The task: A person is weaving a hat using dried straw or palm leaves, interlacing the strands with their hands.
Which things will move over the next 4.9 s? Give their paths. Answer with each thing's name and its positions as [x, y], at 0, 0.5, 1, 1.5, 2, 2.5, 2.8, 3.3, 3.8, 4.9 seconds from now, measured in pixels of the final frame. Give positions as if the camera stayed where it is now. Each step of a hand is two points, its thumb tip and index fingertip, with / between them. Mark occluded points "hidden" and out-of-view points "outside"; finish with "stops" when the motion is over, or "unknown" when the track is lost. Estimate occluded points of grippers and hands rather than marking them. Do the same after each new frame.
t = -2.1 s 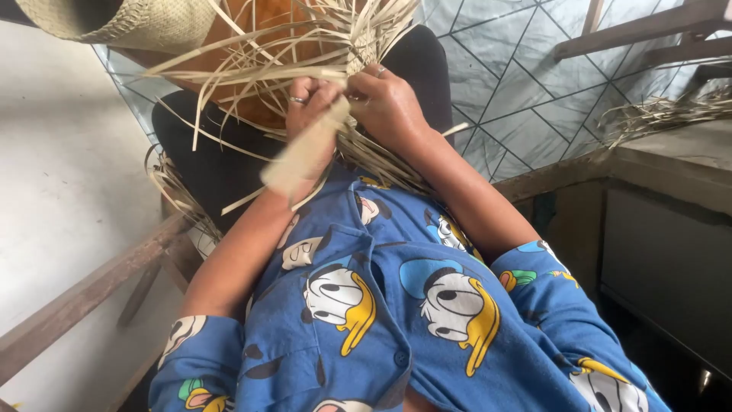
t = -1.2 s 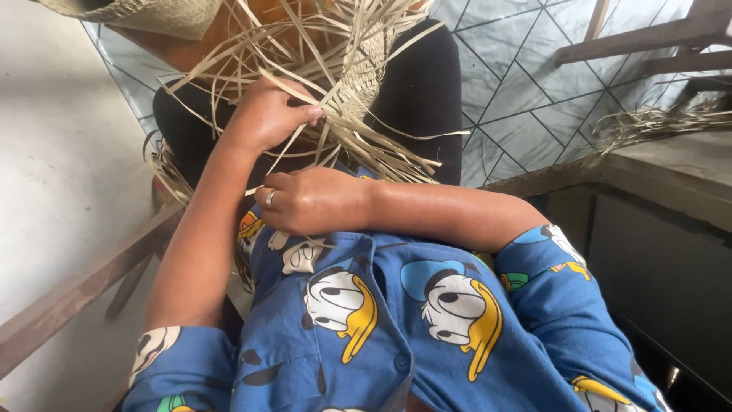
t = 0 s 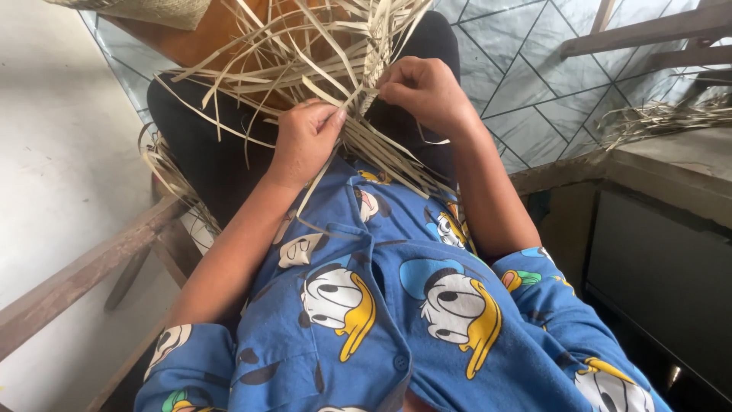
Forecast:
partly woven straw hat with loose strands: [366, 71] [371, 69] [360, 74] [370, 71] [360, 78] [351, 92] [353, 96] [356, 92] [356, 92] [371, 58]
left hand: [342, 112]/[325, 136] [347, 116]/[333, 141] [348, 97]/[342, 88] [364, 113]/[345, 123] [345, 90]/[340, 95] [325, 107]/[319, 79] [325, 114]/[313, 66] [340, 122]/[331, 132] [337, 119]/[322, 138] [342, 125]/[335, 140]
right hand: [385, 92]/[393, 97] [424, 87]/[410, 72] [363, 58]/[340, 49] [343, 42]/[355, 38] [375, 63]/[373, 67] [358, 76]/[321, 44] [363, 85]/[343, 87] [372, 92]/[351, 96] [375, 95]/[353, 99] [343, 115]/[340, 117]

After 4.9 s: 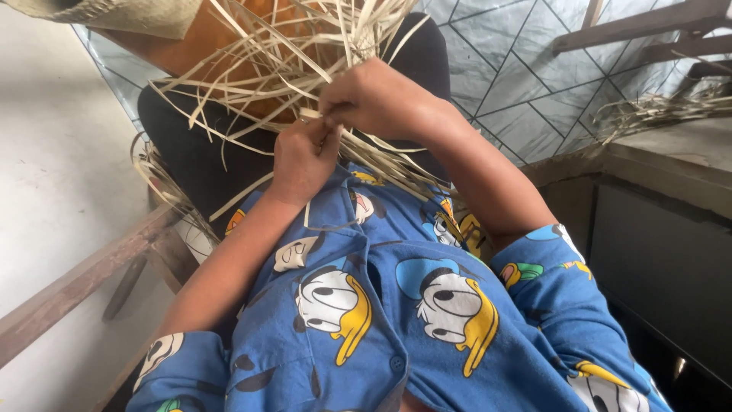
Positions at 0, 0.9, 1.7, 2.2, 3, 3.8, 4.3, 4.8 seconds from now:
partly woven straw hat with loose strands: [359, 59] [359, 65] [361, 75] [362, 75] [362, 77] [365, 71] [363, 72] [363, 60]
left hand: [333, 127]/[326, 142] [328, 126]/[328, 139] [335, 120]/[339, 115] [334, 114]/[335, 111] [313, 106]/[320, 111] [339, 109]/[340, 104] [335, 108]/[338, 106] [341, 110]/[332, 115]
right hand: [333, 117]/[329, 119] [335, 133]/[332, 133] [346, 124]/[349, 120] [350, 122]/[353, 124] [345, 125]/[355, 135] [375, 104]/[365, 101] [361, 121]/[356, 110] [340, 100]/[348, 104]

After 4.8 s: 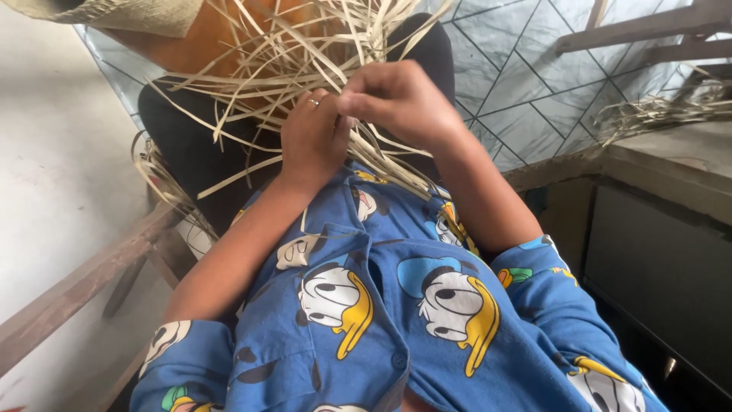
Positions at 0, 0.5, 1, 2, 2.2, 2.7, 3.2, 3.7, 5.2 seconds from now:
partly woven straw hat with loose strands: [366, 62] [357, 67] [362, 68] [349, 68] [347, 71] [357, 65] [361, 62] [355, 78] [362, 50]
left hand: [342, 111]/[333, 117] [337, 103]/[338, 105] [339, 99]/[340, 97] [343, 101]/[335, 97] [340, 102]/[335, 111] [336, 88]/[339, 92] [330, 88]/[332, 93] [335, 88]/[326, 103] [340, 91]/[332, 81]
right hand: [342, 103]/[350, 108] [350, 103]/[377, 103] [357, 107]/[372, 110] [326, 77]/[328, 76] [339, 78]/[336, 76] [364, 88]/[371, 95] [350, 104]/[354, 108] [354, 59]/[350, 57] [346, 84]/[340, 68]

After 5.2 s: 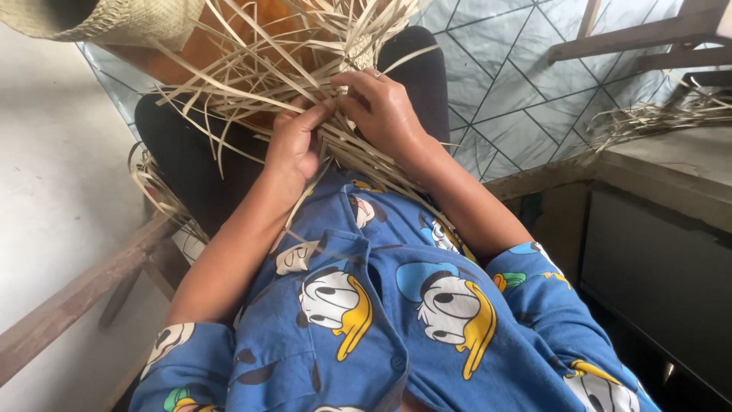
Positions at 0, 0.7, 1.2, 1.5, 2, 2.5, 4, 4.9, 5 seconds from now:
partly woven straw hat with loose strands: [356, 64] [359, 63] [351, 82] [345, 94] [339, 99] [335, 100] [346, 81] stops
left hand: [335, 103]/[327, 93] [325, 91]/[318, 72] [325, 130]/[312, 119] [305, 135]/[314, 132] [308, 134]/[307, 127] [302, 145]/[298, 144] [292, 125]/[302, 110] [312, 112]/[303, 121] [309, 113]/[307, 123]
right hand: [340, 97]/[335, 81] [340, 113]/[342, 115] [274, 208]/[277, 209] [352, 84]/[337, 70] [343, 104]/[296, 66] [335, 108]/[311, 85] [346, 135]/[330, 140] [337, 144]/[334, 147] [349, 136]/[336, 141]

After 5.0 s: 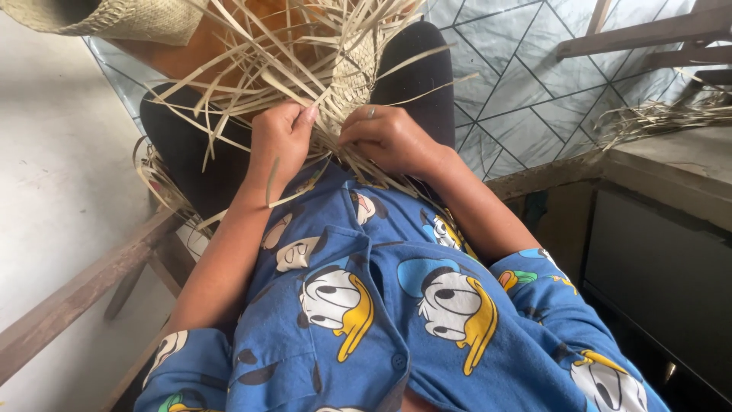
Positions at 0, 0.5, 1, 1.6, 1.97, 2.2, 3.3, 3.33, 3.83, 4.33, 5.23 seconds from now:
partly woven straw hat with loose strands: [350, 80] [346, 92] [341, 94] [345, 93] [350, 88] [356, 81] [371, 69] [371, 69] [372, 69] [362, 72] [350, 76]
left hand: [313, 111]/[311, 121] [326, 121]/[330, 121] [320, 120]/[315, 136] [319, 125]/[311, 143] [326, 126]/[309, 150] [327, 126]/[318, 143] [357, 124]/[357, 116] [356, 121]/[354, 116] [355, 122]/[356, 120] [340, 118]/[340, 114] [325, 110]/[317, 125]
right hand: [353, 134]/[339, 140] [347, 89]/[299, 50] [330, 102]/[327, 101] [336, 110]/[326, 108] [351, 87]/[337, 68] [354, 113]/[358, 109] [351, 119]/[357, 76] [352, 118]/[357, 72] [368, 110]/[359, 76] [397, 98]/[386, 93] [357, 21]/[366, 21]

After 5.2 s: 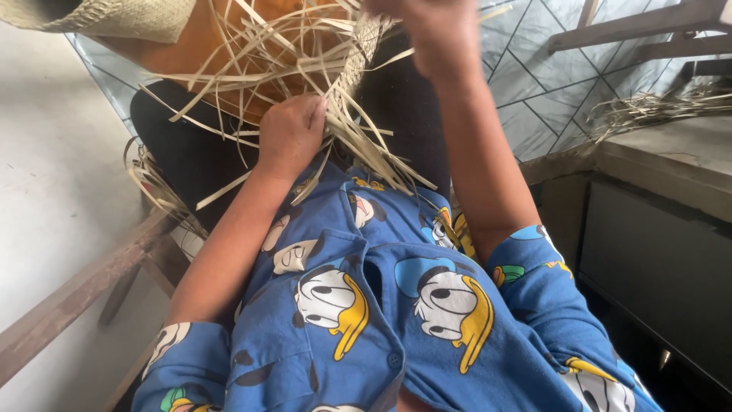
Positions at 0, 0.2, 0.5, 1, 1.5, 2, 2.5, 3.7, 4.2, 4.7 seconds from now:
left hand: [324, 105]/[316, 120] [317, 107]/[306, 130] [327, 108]/[327, 110] [331, 105]/[337, 105] [335, 102]/[338, 105] [331, 104]/[324, 110] [309, 102]/[323, 101] [334, 90]/[327, 93] [334, 84]/[335, 87] [336, 88]/[334, 82]
right hand: [358, 11]/[367, 11] [376, 50]/[370, 31] [330, 90]/[319, 94] [345, 100]/[354, 102] [349, 109]/[356, 103] [342, 109]/[339, 111] [342, 124]/[341, 124] [348, 79]/[356, 78] [352, 90]/[370, 100] [338, 74]/[348, 86]

